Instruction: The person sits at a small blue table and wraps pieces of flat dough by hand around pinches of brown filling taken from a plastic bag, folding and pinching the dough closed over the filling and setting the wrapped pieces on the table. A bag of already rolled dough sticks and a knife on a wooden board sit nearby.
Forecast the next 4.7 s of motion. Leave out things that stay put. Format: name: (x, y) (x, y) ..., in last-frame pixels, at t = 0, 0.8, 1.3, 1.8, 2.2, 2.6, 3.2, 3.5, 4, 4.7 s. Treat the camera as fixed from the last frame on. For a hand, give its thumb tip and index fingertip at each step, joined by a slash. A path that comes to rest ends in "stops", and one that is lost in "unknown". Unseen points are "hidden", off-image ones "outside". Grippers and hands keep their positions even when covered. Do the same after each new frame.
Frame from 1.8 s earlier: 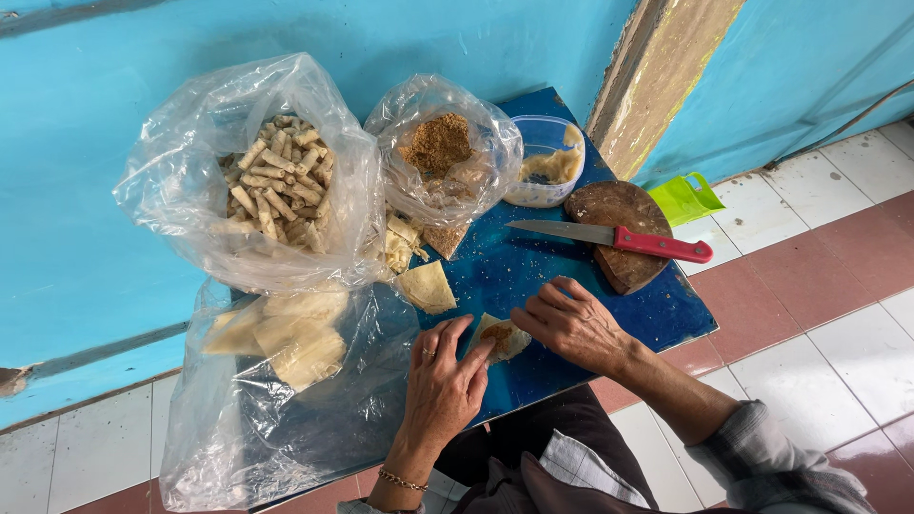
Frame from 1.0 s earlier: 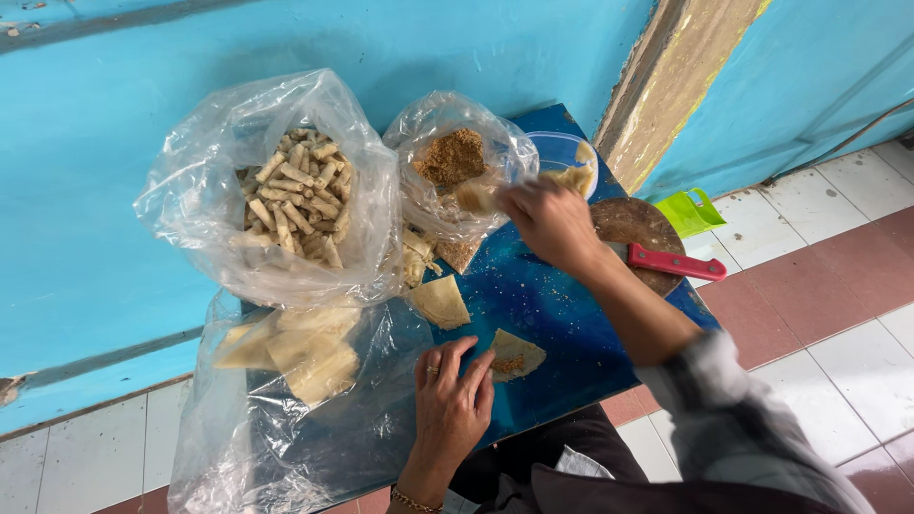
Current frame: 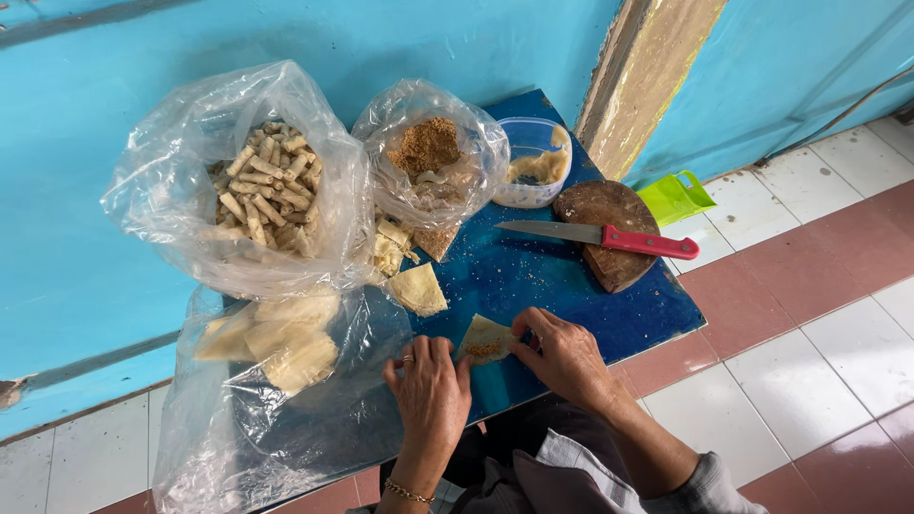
thin dough wrapper with brown filling: (487, 341) (483, 339) (477, 333) (480, 333) (474, 331) (477, 329) (478, 331) (476, 333) (478, 330) (477, 324)
left hand: (466, 359)/(452, 359) (485, 367)/(476, 341) (474, 349)/(474, 344) (477, 342)/(469, 341) (476, 348)/(473, 340) (475, 342)/(468, 340) (475, 341)/(474, 339) (476, 346)/(473, 344) (476, 344)/(473, 335) (474, 332)/(473, 320)
right hand: (512, 348)/(520, 332) (497, 370)/(493, 346) (487, 353)/(487, 339) (491, 369)/(485, 350) (480, 345)/(487, 330) (484, 350)/(481, 338) (487, 350)/(484, 335) (482, 339)/(487, 333) (487, 338)/(489, 329) (507, 351)/(484, 319)

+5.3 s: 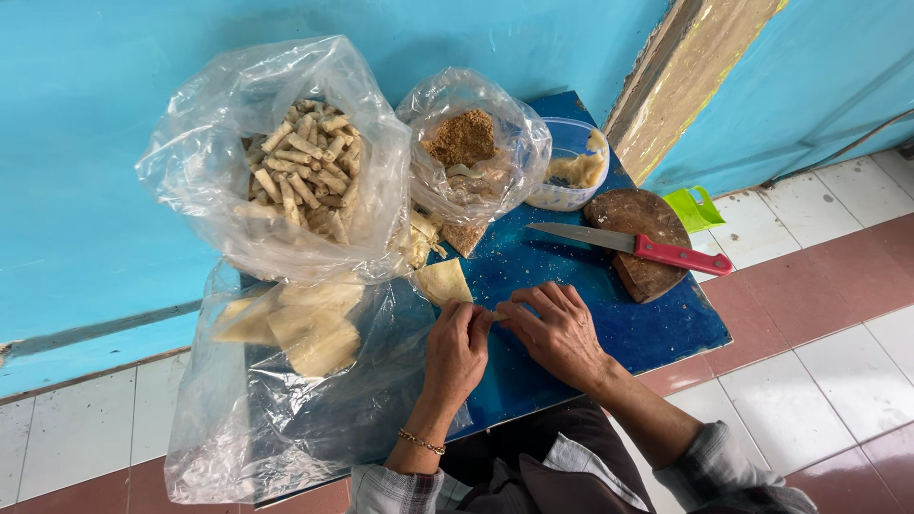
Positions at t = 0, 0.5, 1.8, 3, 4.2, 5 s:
thin triangular dough wrapper: hidden hidden (489, 259) (514, 340) stops
left hand: (490, 313)/(483, 320) (511, 322)/(502, 326) (447, 310)/(448, 291) (489, 364)/(493, 347) stops
right hand: (507, 326)/(502, 307) (366, 138)/(333, 101) (500, 280)/(497, 274) (569, 222)/(575, 198) (575, 207)/(574, 183) (592, 183)/(576, 178)

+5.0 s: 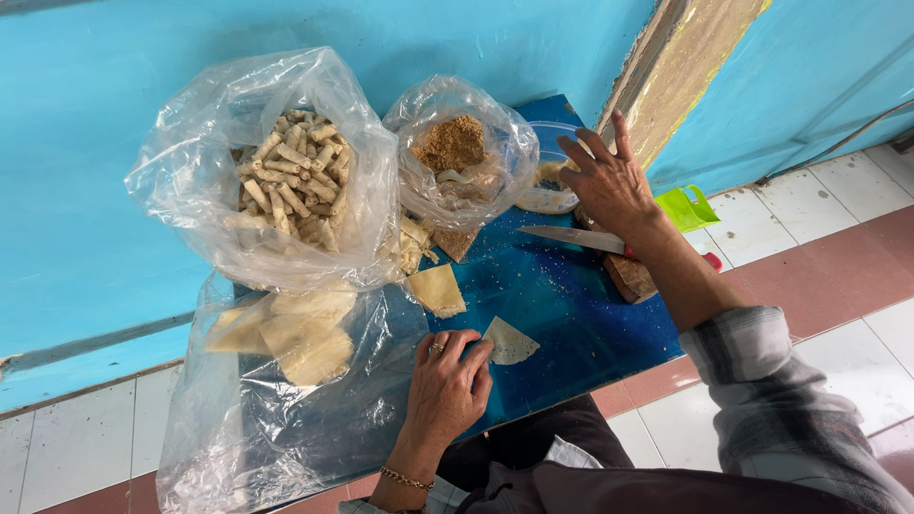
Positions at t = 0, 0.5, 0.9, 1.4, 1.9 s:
right hand: (585, 186)/(568, 181) (597, 182)/(571, 180) (599, 193)/(577, 188) (592, 219)/(566, 205) (532, 342)/(494, 325)

